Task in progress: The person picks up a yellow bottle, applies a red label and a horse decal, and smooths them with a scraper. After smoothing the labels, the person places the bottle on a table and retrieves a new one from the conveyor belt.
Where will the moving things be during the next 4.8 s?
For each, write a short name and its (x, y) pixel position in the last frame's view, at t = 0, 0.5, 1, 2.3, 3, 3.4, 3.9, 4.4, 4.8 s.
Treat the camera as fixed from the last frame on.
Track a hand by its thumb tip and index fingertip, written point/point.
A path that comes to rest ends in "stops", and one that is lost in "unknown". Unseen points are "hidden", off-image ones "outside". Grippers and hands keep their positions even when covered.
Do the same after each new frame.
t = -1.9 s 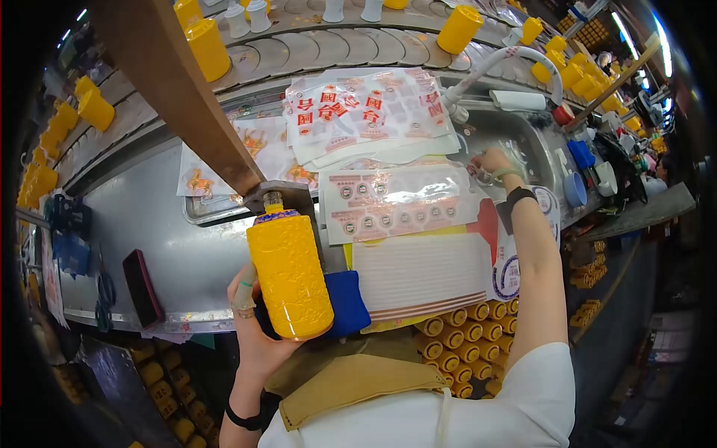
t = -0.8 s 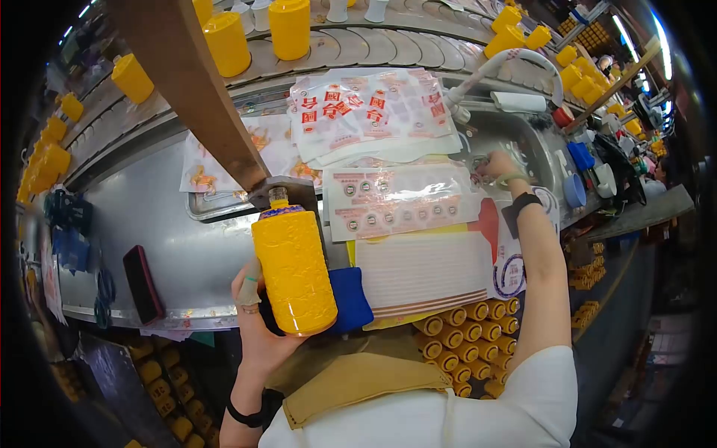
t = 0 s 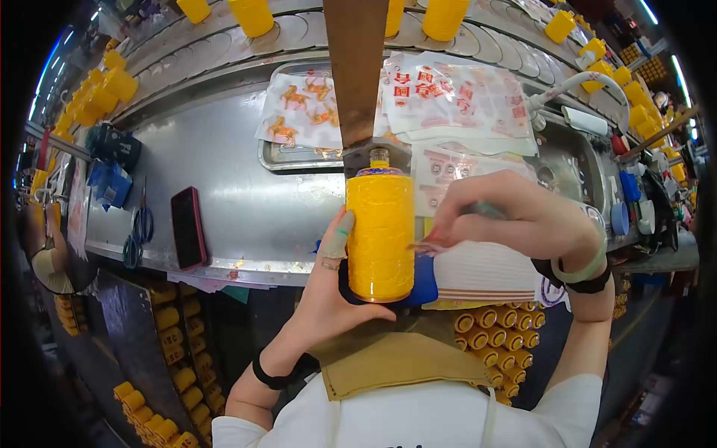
red character label decal: (426, 246) (389, 227) (388, 233) (382, 232) (389, 234) (388, 232) (386, 229) stops
green and black scraper: (487, 208) (422, 186) (434, 208) (447, 249) (440, 255) (442, 254) (443, 244) (446, 231) (431, 184)
left hand: (391, 307)/(351, 214) (386, 248)/(353, 182) (372, 243)/(340, 178) (371, 236)/(359, 196) (379, 242)/(370, 201) (375, 236)/(367, 195) (371, 224)/(354, 176) (365, 190)/(356, 168) (391, 245)/(362, 188)
right hand: (454, 233)/(441, 232) (393, 207)/(400, 202) (398, 216)/(399, 203) (409, 245)/(400, 229) (412, 247)/(412, 224) (411, 244)/(417, 222) (407, 244)/(416, 230) (403, 239)/(419, 221) (385, 189)/(407, 174)

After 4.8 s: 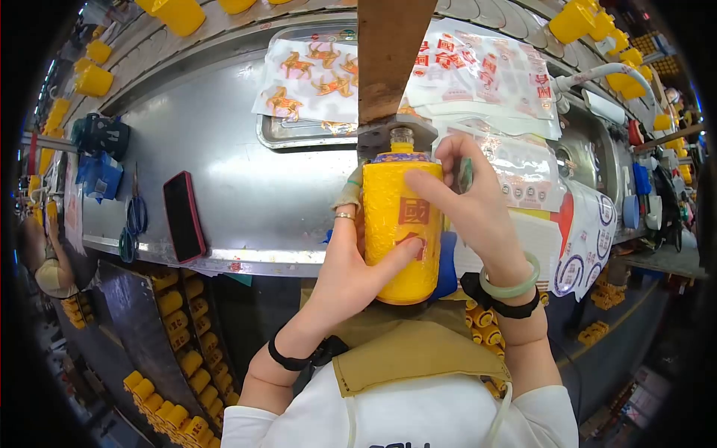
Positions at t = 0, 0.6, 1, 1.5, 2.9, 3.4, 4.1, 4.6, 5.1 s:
green and black scraper: (465, 175) (461, 169) (468, 171) (463, 170) (465, 180) (468, 192) (470, 208) stops
left hand: (418, 247)/(382, 174) (408, 232)/(375, 170) (409, 215)/(376, 162) (402, 182)/(376, 150) unknown
right hand: (412, 179)/(435, 160) (406, 177)/(431, 162) (418, 171)/(432, 164) (412, 167)/(430, 163) (413, 180)/(437, 167) (421, 188)/(441, 181) (423, 206)/(443, 196) (422, 211)/(441, 197) (421, 214)/(440, 197)

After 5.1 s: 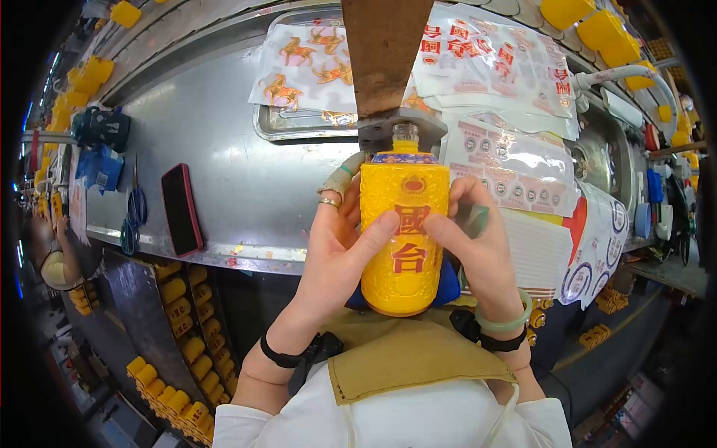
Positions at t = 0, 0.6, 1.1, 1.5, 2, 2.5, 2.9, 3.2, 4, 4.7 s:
green and black scraper: (477, 221) (476, 219) (476, 218) (485, 193) (464, 190) (411, 184) (469, 146) (488, 236) (480, 239) (478, 220)
right hand: (423, 223)/(447, 203) (423, 220)/(446, 200) (424, 220)/(446, 201) (428, 191)/(453, 172) (457, 169)/(463, 144) (440, 175)/(409, 133) (479, 157)/(466, 125) (447, 239)/(457, 179) (437, 242)/(450, 186) (487, 215)/(492, 175)

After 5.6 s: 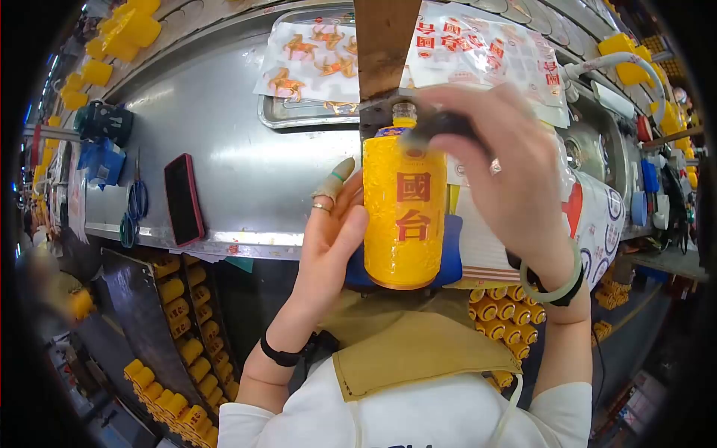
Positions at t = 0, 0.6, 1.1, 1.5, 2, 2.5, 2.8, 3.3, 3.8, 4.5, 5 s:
yellow bottle: (403, 208) (406, 208) (407, 204) (403, 205) (405, 205) (405, 205) (406, 205) (405, 206) (402, 203) (414, 208) (423, 207)
green and black scraper: (437, 129) (451, 135) (504, 210) (471, 211) (453, 196) (430, 178) (510, 167) (472, 159) (479, 174) (486, 192) (461, 191)
left hand: (367, 211)/(350, 160) (355, 219)/(344, 167) (444, 302)/(431, 224) (435, 304)/(432, 240) (330, 254)/(326, 178) (350, 242)/(347, 165) (441, 276)/(422, 184) (421, 277)/(380, 179) (299, 238)/(324, 161) (389, 228)/(361, 167) (406, 229)/(376, 166)
right hand: (452, 149)/(427, 118) (469, 172)/(468, 163) (506, 211)/(518, 184) (477, 210)/(483, 180) (413, 249)/(395, 227) (451, 194)/(448, 172) (520, 153)/(529, 126) (476, 170)/(474, 119) (404, 294)/(381, 277) (490, 183)/(505, 153) (462, 181)/(473, 158)

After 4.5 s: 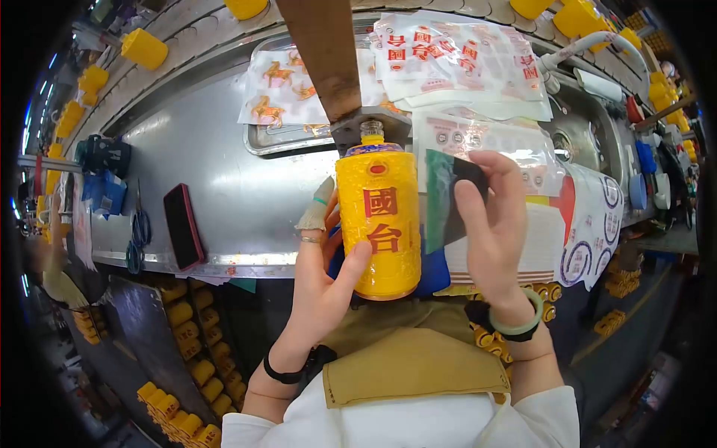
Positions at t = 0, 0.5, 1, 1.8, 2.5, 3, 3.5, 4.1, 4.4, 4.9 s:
green and black scraper: (453, 198) (430, 200) (467, 200) (350, 185) (470, 157) (459, 161) (448, 151) (361, 130) (356, 248) (429, 246)
left hand: (361, 242)/(333, 186) (377, 241)/(346, 184) (408, 244)/(362, 185) (301, 230)/(294, 181) (417, 273)/(395, 195) (405, 285)/(370, 220) (410, 280)/(375, 219) (230, 251)/(289, 186) (241, 241)/(295, 186) (270, 245)/(313, 188)
right hand: (456, 189)/(468, 157) (431, 190)/(440, 165) (461, 205)/(467, 170) (376, 200)/(354, 174) (474, 148)/(479, 122) (468, 155)/(468, 125) (453, 151)/(452, 120) (383, 181)/(365, 154) (387, 259)/(366, 237) (425, 250)/(436, 217)

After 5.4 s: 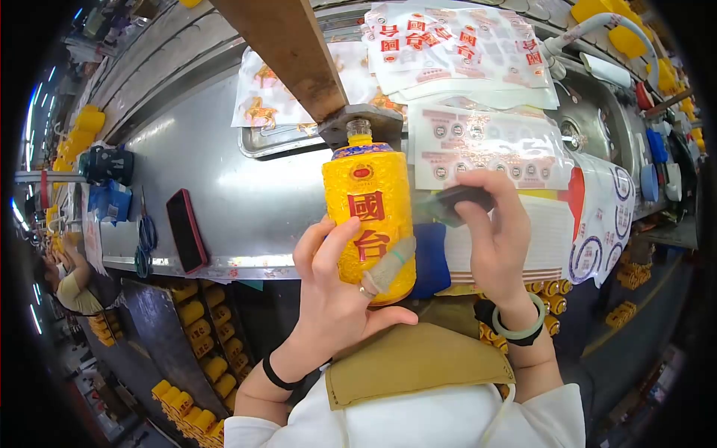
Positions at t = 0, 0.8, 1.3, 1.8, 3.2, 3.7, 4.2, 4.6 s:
yellow bottle: (371, 224) (363, 225) (355, 228) (347, 230) (393, 224) (392, 227) (391, 229) (387, 229)
green and black scraper: (457, 204) (469, 185) (373, 176) (370, 159) (618, 208) (592, 233) (577, 183) (578, 149)
decal sheet with purple rings: (603, 218) (603, 218) (603, 218) (603, 218) (607, 229) (625, 225) (640, 246) (640, 246)
left hand: (421, 319)/(391, 250) (408, 280)/(376, 195) (339, 216)/(328, 188) (258, 211)/(299, 176) (290, 216)/(314, 179) (293, 237)/(317, 191) (295, 246)/(317, 199) (296, 249)/(317, 201)
right hand: (462, 205)/(462, 179) (472, 190)/(485, 172) (418, 191)/(390, 171) (385, 220)/(371, 207) (607, 210)/(610, 208) (590, 228)/(591, 213) (567, 191)/(557, 167) (570, 133)/(568, 139)

